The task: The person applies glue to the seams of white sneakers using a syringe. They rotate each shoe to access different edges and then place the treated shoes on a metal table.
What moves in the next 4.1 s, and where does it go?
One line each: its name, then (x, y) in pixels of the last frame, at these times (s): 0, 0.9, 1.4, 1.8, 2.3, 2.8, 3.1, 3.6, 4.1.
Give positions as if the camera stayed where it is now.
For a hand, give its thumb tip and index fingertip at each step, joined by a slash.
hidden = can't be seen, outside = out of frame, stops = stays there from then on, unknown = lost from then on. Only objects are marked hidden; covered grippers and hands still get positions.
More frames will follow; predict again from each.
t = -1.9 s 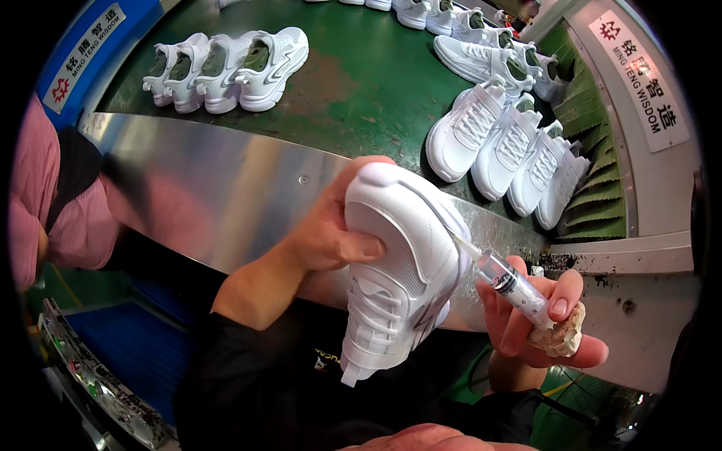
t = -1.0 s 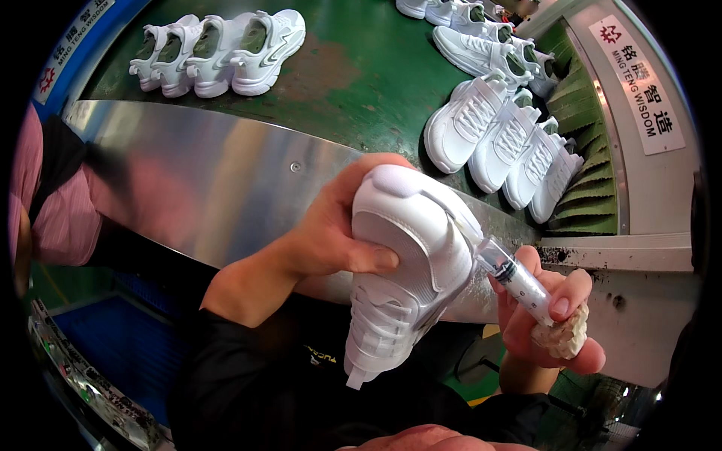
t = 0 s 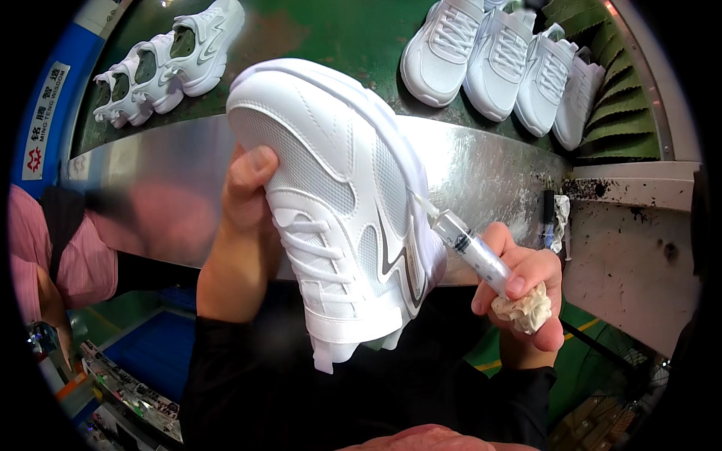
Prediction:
clear glue syringe with padded plunger: (481, 259) (463, 301) (460, 307) (443, 297) (423, 288) (419, 301) (415, 326) (470, 380) (504, 383)
white sneaker on green last: (342, 209) (333, 212) (331, 213) (297, 217) (312, 243) (332, 250) (333, 252) (355, 256) (403, 249)
left hand: (254, 155)/(297, 111) (241, 101)/(291, 80) (252, 103)/(309, 93) (190, 177)/(221, 163) (241, 311)/(249, 268) (307, 353)/(325, 295) (328, 354)/(356, 299) (374, 358)/(401, 322) (441, 324)/(464, 295)
right hand: (560, 362)/(505, 288) (516, 375)/(479, 326) (499, 374)/(472, 329) (458, 370)/(451, 320) (417, 359)/(422, 316) (420, 383)/(422, 334) (425, 402)/(419, 356) outside/(473, 416) (478, 447)/(493, 412)

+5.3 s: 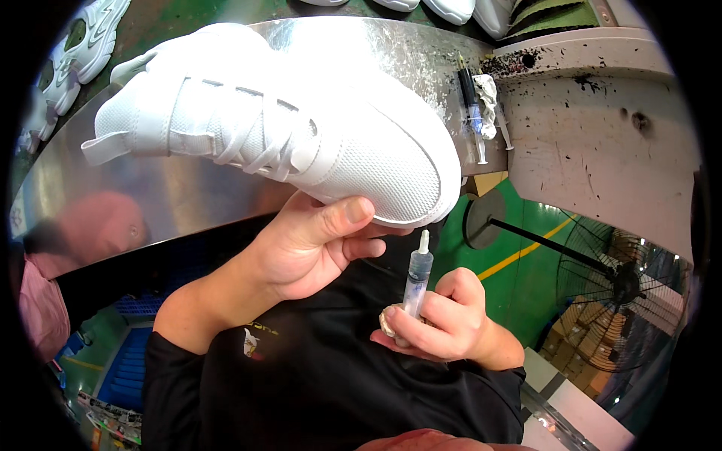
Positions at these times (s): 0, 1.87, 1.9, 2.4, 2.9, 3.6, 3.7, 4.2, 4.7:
clear glue syringe with padded plunger: (415, 289) (407, 103) (406, 102) (426, 141) (431, 160) (234, 50) (223, 59) (199, 46) (311, 88)
white sneaker on green last: (282, 130) outside stops
white sneaker on green last: (91, 39) (102, 16) (99, 23) (161, 111) (159, 103) (153, 153) (152, 161) (150, 160) (149, 134)
right hand: (393, 318)/(397, 315) (373, 154)/(392, 114) (374, 154)/(392, 114) (404, 199)/(418, 153) (442, 240)/(433, 174) unknown

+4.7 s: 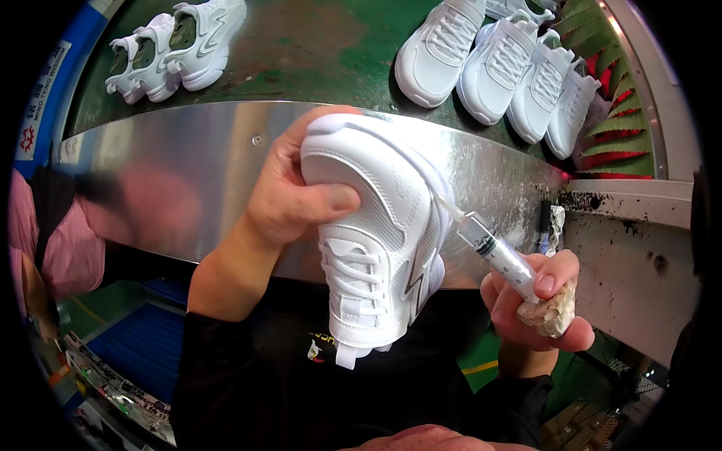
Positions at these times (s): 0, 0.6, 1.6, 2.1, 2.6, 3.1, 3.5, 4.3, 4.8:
clear glue syringe with padded plunger: (510, 265) (485, 270) (455, 316) (446, 310) (425, 296) (422, 298) (424, 306) (416, 341) (452, 381)
white sneaker on green last: (378, 231) (372, 220) (352, 222) (314, 226) (284, 234) (324, 262) (335, 262) stops
left hand: (351, 207)/(361, 115) (326, 153)/(355, 119) (302, 108)/(349, 101) (256, 123)/(290, 122) (201, 238)/(211, 223) (305, 346)/(308, 286) (328, 357)/(334, 293) (347, 355)/(370, 306) (356, 351)/(375, 321)
right hand: (596, 351)/(539, 290) (553, 353)/(504, 290) (498, 381)/(468, 336) (474, 377)/(456, 333) (433, 367)/(433, 323) (423, 372)/(428, 327) (430, 386)/(427, 338) (434, 414)/(424, 368) outside/(458, 410)

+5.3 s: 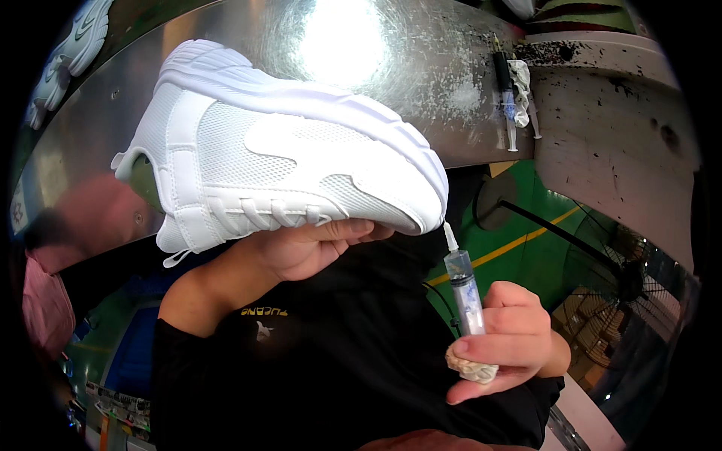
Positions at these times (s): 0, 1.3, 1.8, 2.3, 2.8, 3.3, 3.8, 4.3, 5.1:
clear glue syringe with padded plunger: (467, 302) (465, 162) (436, 172) (328, 148) (313, 148) (468, 79) (425, 79) (423, 83) (424, 99)
white sneaker on green last: (288, 156) (182, 166) (176, 155) (161, 154) (157, 150) (175, 157) outside outside outside
white sneaker on green last: (86, 36) (86, 36) (86, 36) (86, 36) (86, 36) (86, 36) (86, 36) (86, 36) (128, 68)
left hand: (360, 223)/(385, 181) (121, 261)/(120, 213) (78, 143)/(98, 112) (70, 156)/(93, 112) (69, 161)/(91, 110) (88, 180)/(99, 148) (143, 50)/(161, 37) (142, 3)/(137, 9) (101, 150)/(59, 107)
right hand: (450, 393)/(457, 350) (435, 239)/(458, 178) (535, 243)/(467, 183) (515, 177)/(373, 151) (491, 187)/(349, 152) (553, 189)/(495, 102) (415, 139)/(423, 91) (410, 145)/(420, 97) (404, 161)/(419, 113)

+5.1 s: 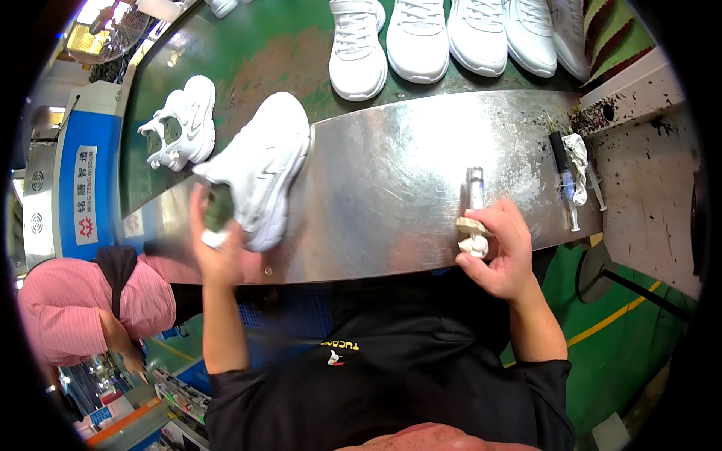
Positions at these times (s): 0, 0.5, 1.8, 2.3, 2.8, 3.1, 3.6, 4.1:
clear glue syringe with padded plunger: (476, 203) (518, 232) (299, 225) (358, 218) (377, 222) (391, 229) (406, 252) (428, 279)
white sneaker on green last: (257, 171) (293, 187) (293, 241) (296, 225) (295, 216) (293, 212) (300, 208) (317, 214)
left hand: (240, 223)/(200, 184) (257, 125)/(264, 125) (260, 251)/(265, 161) (253, 222)/(265, 141) (245, 195)/(253, 136) (238, 187)/(254, 143) (232, 168)/(259, 139) (234, 152)/(256, 138)
right hand: (461, 255)/(471, 216) (508, 276)/(519, 232) (338, 395)/(289, 228) (505, 371)/(370, 247) (488, 336)/(396, 245) (478, 325)/(420, 257) (477, 346)/(419, 275) (488, 354)/(441, 302)

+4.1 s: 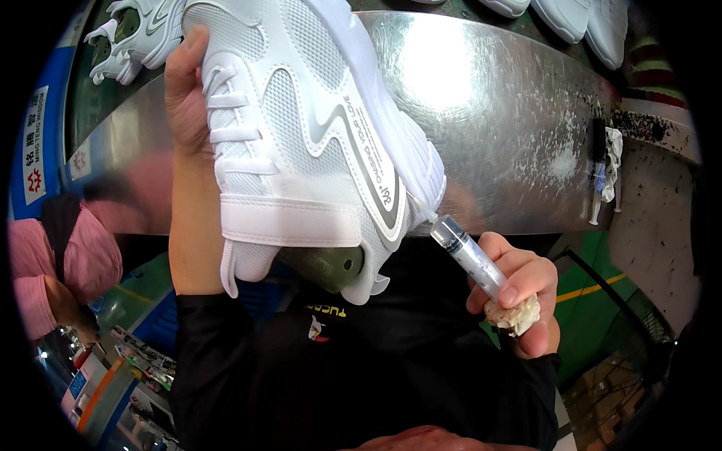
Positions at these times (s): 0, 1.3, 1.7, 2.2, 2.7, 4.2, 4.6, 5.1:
clear glue syringe with padded plunger: (475, 262) (420, 227) (423, 228) (413, 264) (404, 270) (516, 366) (503, 354) (486, 334)
white sneaker on green last: (310, 141) (270, 177) (299, 194) (309, 196) (305, 200) (381, 192) (387, 178) (396, 152)
left hand: (191, 40)/(231, 19) (193, 239)/(197, 194) (266, 301)/(275, 233) (300, 314)/(318, 235) (313, 319)/(347, 241) (436, 281)/(472, 249) (460, 260)/(488, 229) (477, 255)/(503, 225)
right hand: (539, 367)/(493, 299) (427, 334)/(425, 272) (423, 336)/(426, 273) (416, 374)/(415, 316) (408, 382)/(403, 323) (475, 448)/(497, 408) (456, 400)/(476, 384) (448, 362)/(465, 356)

